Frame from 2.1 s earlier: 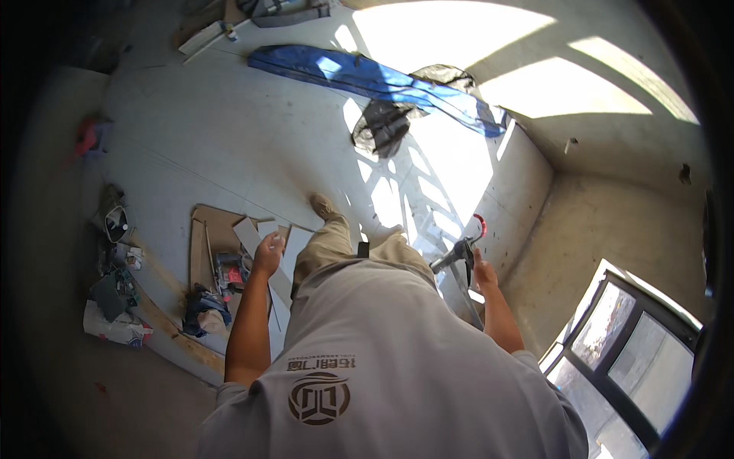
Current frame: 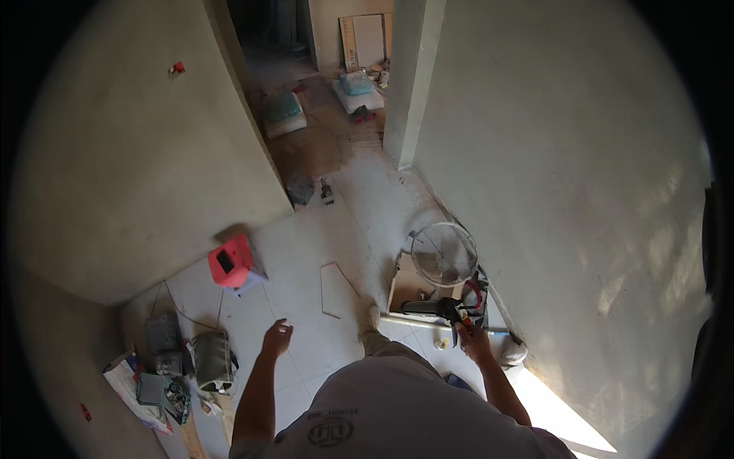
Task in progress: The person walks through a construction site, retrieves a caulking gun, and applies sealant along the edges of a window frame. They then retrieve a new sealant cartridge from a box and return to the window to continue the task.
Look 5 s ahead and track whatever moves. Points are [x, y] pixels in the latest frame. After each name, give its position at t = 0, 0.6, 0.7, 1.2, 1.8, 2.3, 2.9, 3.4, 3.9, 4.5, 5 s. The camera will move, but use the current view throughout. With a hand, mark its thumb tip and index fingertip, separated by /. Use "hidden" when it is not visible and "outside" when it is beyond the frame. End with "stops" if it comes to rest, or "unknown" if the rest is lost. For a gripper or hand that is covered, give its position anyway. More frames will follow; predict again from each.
black caulking gun with red hook: [436, 308] [379, 154] [372, 136] [333, 76] [310, 75] [315, 86] [317, 91] [319, 102] stops
left hand: [291, 328]/[285, 321] [344, 176]/[351, 192] [344, 139]/[359, 156] [336, 69]/[337, 73] [317, 74]/[311, 76] [318, 88]/[312, 90] [322, 89]/[316, 94] [321, 100]/[317, 105] [326, 103]/[321, 108] [322, 100]/[316, 108] [323, 97]/[318, 100]
right hand: [459, 325]/[460, 335] [404, 177]/[411, 186] [393, 160]/[402, 164] [394, 150]/[402, 145] [388, 117]/[391, 120] [374, 119]/[381, 124] [340, 105]/[345, 111] [339, 123]/[340, 129] [348, 144]/[348, 150] [356, 151]/[355, 156] [383, 154]/[381, 158]

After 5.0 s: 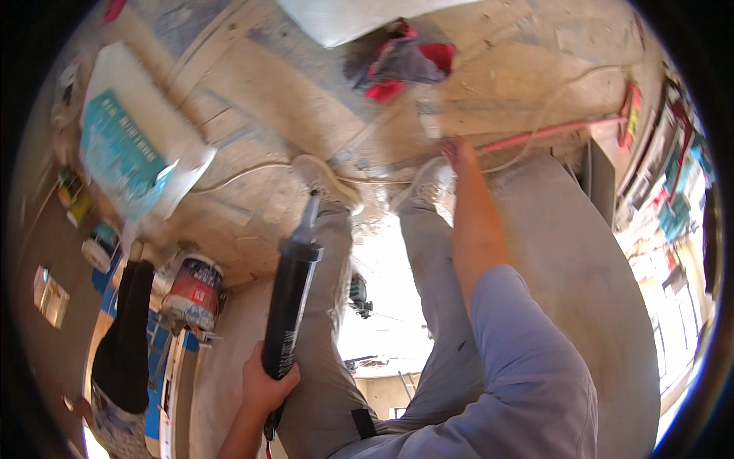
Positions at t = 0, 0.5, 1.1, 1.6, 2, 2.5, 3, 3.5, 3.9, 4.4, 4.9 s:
black caulking gun with red hook: [284, 327] [307, 324] [312, 323] [313, 320] [311, 327] [280, 317] [214, 443] outside outside outside outside
small brown cardboard scrap: hidden [452, 132] [460, 129] [439, 127] [419, 161] [485, 234] outside hidden hidden hidden outside
left hand: [297, 366]/[278, 350] [319, 366]/[299, 352] [327, 369]/[307, 354] [323, 367]/[305, 351] [320, 363]/[301, 341] [294, 358]/[277, 330] outside/[222, 440] outside outside outside outside
right hand: [459, 134]/[451, 135] [465, 126]/[462, 130] [467, 128]/[471, 133] [441, 132]/[442, 129] [430, 155]/[425, 155] [487, 233]/[490, 224] outside unknown

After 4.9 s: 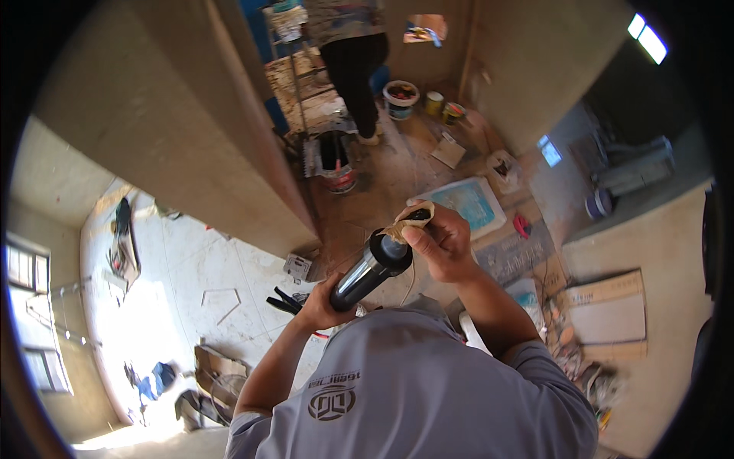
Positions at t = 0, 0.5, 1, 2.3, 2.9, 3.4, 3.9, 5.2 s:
black caulking gun with red hook: [354, 285] [321, 291] [338, 274] [268, 325] [248, 358] [257, 353] [253, 352] [207, 376]
small brown cardboard scrap: [411, 219] [335, 203] [362, 141] [212, 234] [148, 320] [159, 302] [248, 254] [190, 303]
left hand: [355, 310]/[350, 282] [329, 317]/[316, 289] [346, 300]/[326, 282] [281, 337]/[256, 335] [263, 373]/[250, 364] [280, 375]/[261, 359] [277, 364]/[259, 354] [224, 385]/[214, 381]
right hand: [407, 237]/[400, 223] [340, 207]/[327, 190] [355, 143]/[342, 154] [202, 239]/[206, 242] [146, 321]/[153, 324] [157, 306]/[169, 309] [242, 254]/[249, 258] [190, 303]/[196, 304]

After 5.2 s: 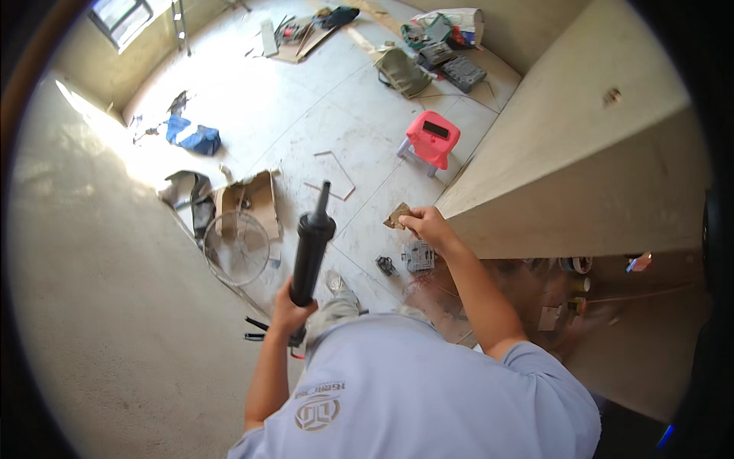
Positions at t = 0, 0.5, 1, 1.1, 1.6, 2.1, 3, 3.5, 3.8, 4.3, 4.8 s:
black caulking gun with red hook: [306, 270] [232, 221] [215, 136] [210, 121] [189, 83] [182, 20] outside outside outside outside outside
small brown cardboard scrap: [397, 216] [315, 190] [315, 190] [315, 190] hidden hidden hidden hidden hidden hidden hidden
left hand: [315, 302]/[306, 282] [248, 243]/[239, 235] [233, 143]/[223, 144] [229, 128]/[218, 129] [203, 82]/[195, 85] [174, 17]/[176, 19] outside outside outside outside outside
right hand: [400, 219]/[398, 223] [375, 219]/[388, 223] [387, 126]/[384, 134] [383, 97]/[383, 106] [337, 92]/[345, 106] [285, 27]/[292, 33] outside/[212, 1] outside outside outside outside

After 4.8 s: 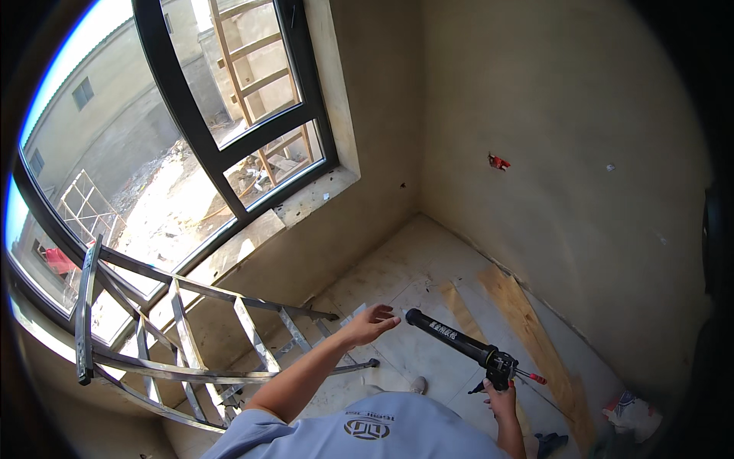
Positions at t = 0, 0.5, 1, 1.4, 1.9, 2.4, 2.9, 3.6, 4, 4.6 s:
black caulking gun with red hook: [461, 342] [491, 340] [473, 296] [456, 258] [425, 200] [390, 190] [355, 142] outside outside outside
left hand: [398, 319]/[391, 311] [307, 155]/[299, 152] [296, 29]/[283, 27] [304, 48]/[294, 40] [358, 193]/[361, 200] [330, 154]/[343, 159] [315, 112]/[322, 113] outside outside outside
right hand: [484, 383]/[490, 385] [487, 355]/[499, 354] [467, 257]/[478, 257] [463, 232]/[472, 231] [459, 197]/[467, 192] [473, 228]/[479, 222] [421, 179]/[421, 178] [329, 11]/[311, 18] outside outside

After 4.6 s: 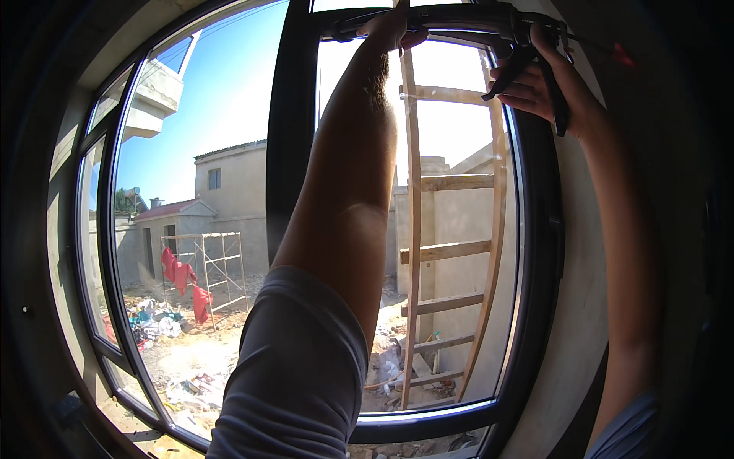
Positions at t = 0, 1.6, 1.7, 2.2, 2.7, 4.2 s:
black caulking gun with red hook: [447, 22] outside outside outside hidden outside
left hand: outside/[412, 16] outside outside unknown
right hand: [535, 33]/[501, 68] outside outside outside unknown

